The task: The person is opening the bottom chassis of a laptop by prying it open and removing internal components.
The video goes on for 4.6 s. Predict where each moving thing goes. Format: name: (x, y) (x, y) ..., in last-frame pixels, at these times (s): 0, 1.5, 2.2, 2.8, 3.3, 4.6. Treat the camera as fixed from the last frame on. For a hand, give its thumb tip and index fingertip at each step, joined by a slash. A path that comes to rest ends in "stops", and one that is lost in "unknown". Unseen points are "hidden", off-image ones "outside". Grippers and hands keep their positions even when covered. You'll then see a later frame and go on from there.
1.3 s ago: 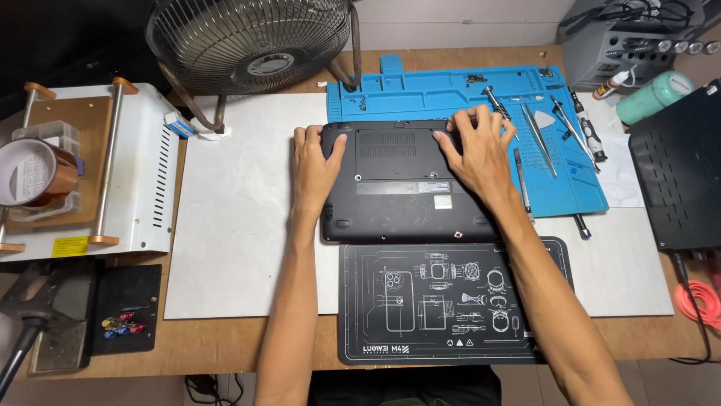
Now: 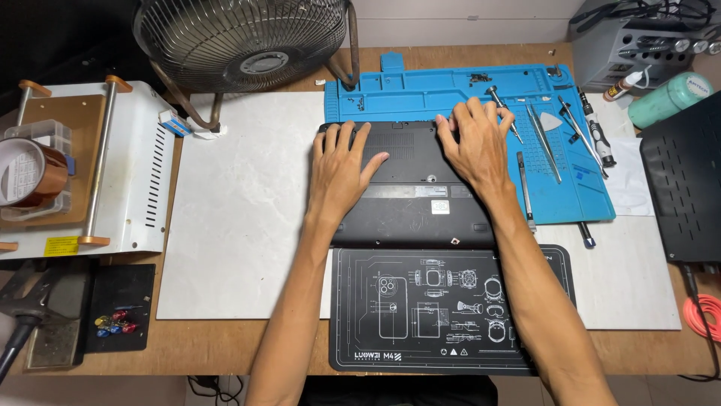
black vented access panel: (410, 156) (410, 156) (408, 154) (406, 154) (397, 161) (224, 212)
left hand: (386, 155)/(368, 128) (381, 154)/(365, 122) (380, 152)/(366, 123) (371, 143)/(366, 123) (333, 130)/(356, 123) (256, 214)/(223, 189)
right hand: (439, 118)/(455, 134) (430, 121)/(454, 133) (436, 124)/(458, 135) (443, 147)/(442, 131) (433, 147)/(436, 145) (376, 187)/(364, 164)

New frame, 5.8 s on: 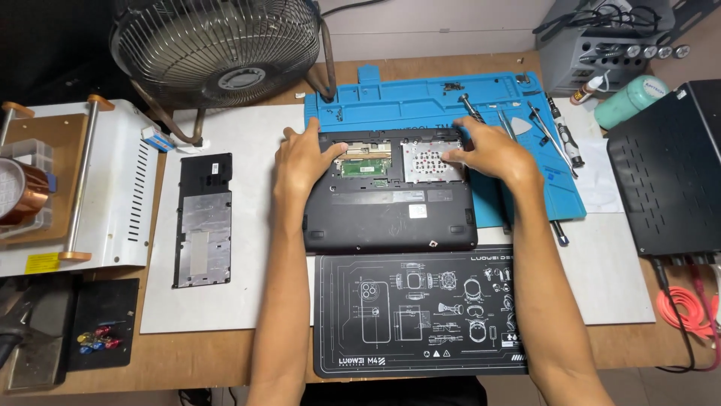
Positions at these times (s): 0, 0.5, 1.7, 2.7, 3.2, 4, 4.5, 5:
black laptop bottom shell: (389, 192) (386, 191) (392, 158) (388, 157) (394, 168) (392, 171) (390, 178) (386, 165)
red laptop body with motherboard: (389, 186) (385, 186) (392, 151) (386, 150) (392, 158) (390, 161) (388, 168) (382, 154)
left hand: (346, 146)/(316, 127) (345, 147)/(309, 135) (333, 105)/(287, 94) (309, 120)/(290, 110) (313, 144)/(283, 139) (319, 145)/(281, 140) (320, 153)/(279, 148) (303, 131)/(284, 120)
right hand: (447, 155)/(456, 123) (442, 152)/(459, 126) (467, 94)/(500, 73) (489, 77)/(498, 81) (519, 83)/(507, 105) (521, 91)/(504, 108) (534, 94)/(506, 114) (508, 87)/(498, 94)

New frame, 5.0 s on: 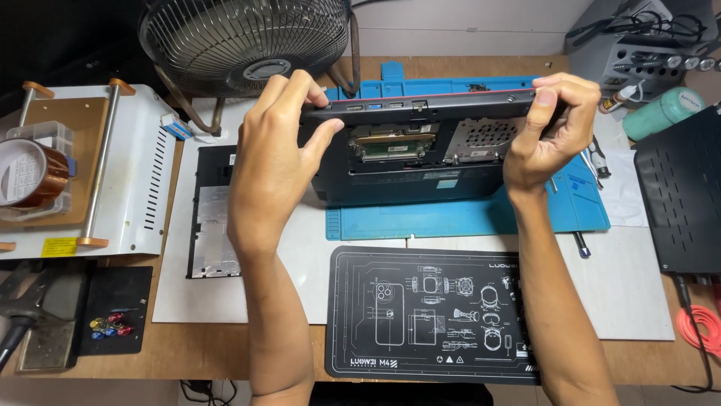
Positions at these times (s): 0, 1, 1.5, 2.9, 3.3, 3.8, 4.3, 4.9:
left hand: (336, 125)/(320, 112) (366, 132)/(325, 93) (369, 131)/(325, 90) (370, 128)/(337, 106) (371, 126)/(337, 105) (370, 129)/(337, 106) (370, 123)/(339, 101) (365, 111)/(344, 90)
right hand: (554, 92)/(542, 98) (544, 94)/(539, 97) (542, 91)/(540, 100) (530, 70)/(540, 95) (495, 118)/(545, 89) (522, 116)/(549, 101) (510, 109)/(541, 83) (512, 105)/(537, 103)

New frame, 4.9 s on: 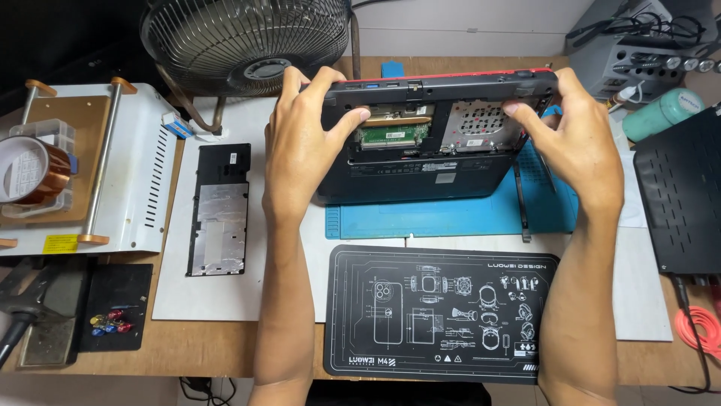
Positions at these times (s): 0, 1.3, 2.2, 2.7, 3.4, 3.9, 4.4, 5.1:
black laptop bottom shell: (415, 156) (419, 187) (414, 190) (415, 189) (417, 188) (418, 186) stops
red laptop body with motherboard: (412, 147) (417, 180) stops
left hand: (364, 110)/(344, 89) (373, 134)/(356, 120) (374, 142)/(356, 129) (372, 143)/(359, 132) (369, 145)/(356, 135) stops
right hand: (511, 105)/(536, 104) (488, 134)/(518, 118) (492, 141)/(503, 138) (492, 144)/(500, 145) (497, 139)/(501, 145) (497, 133)/(500, 139) (500, 133)/(502, 137) (504, 119)/(508, 120)

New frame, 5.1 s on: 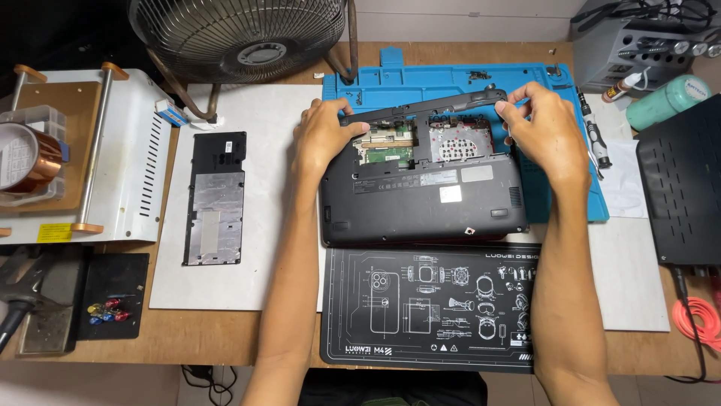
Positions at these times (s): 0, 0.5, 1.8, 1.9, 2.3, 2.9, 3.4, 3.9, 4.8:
black vented access panel: (215, 198) (215, 198) (215, 198) (215, 198) (213, 199) (224, 196) (228, 185) (297, 165) (408, 111)
black laptop bottom shell: (419, 173) (424, 166) (380, 184) stops
left hand: (364, 128)/(351, 120) (362, 121)/(348, 116) (321, 136)/(295, 133) (309, 129)/(280, 131) (246, 140)/(184, 116) (263, 151)/(197, 133) (264, 131)/(187, 108) (361, 116)/(302, 71) (277, 111)/(313, 92)
right hand: (505, 105)/(508, 107) (506, 101)/(509, 89) (453, 132)/(454, 110) (450, 121)/(460, 97) (397, 155)/(388, 124) (367, 176)/(360, 153) (370, 173)/(364, 150) (381, 163)/(359, 118) (475, 86)/(485, 88)

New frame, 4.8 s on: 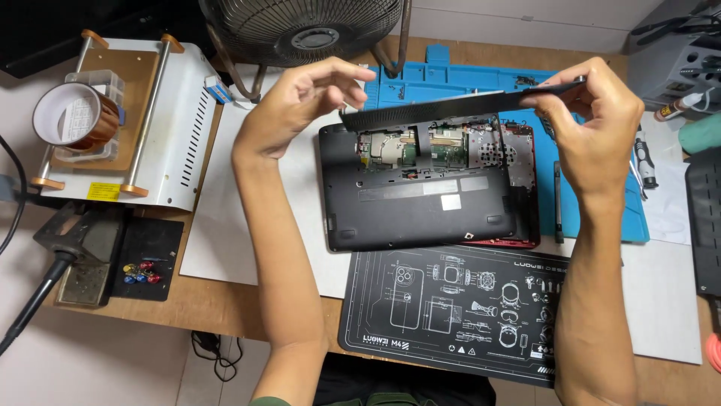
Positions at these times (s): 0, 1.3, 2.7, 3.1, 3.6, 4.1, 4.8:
black vented access panel: (462, 107) (420, 133) (428, 148) stops
left hand: (341, 93)/(371, 79) (348, 129)/(348, 111) (359, 160)/(352, 136) (358, 158)/(351, 140) (359, 159)/(351, 141) (364, 164)/(350, 143) (377, 175)/(349, 139)
right hand: (531, 89)/(543, 91) (505, 139)/(515, 124) (505, 150)/(511, 126) (501, 151)/(507, 129) (498, 151)/(505, 129) (498, 150)/(502, 126) (496, 155)/(508, 126)

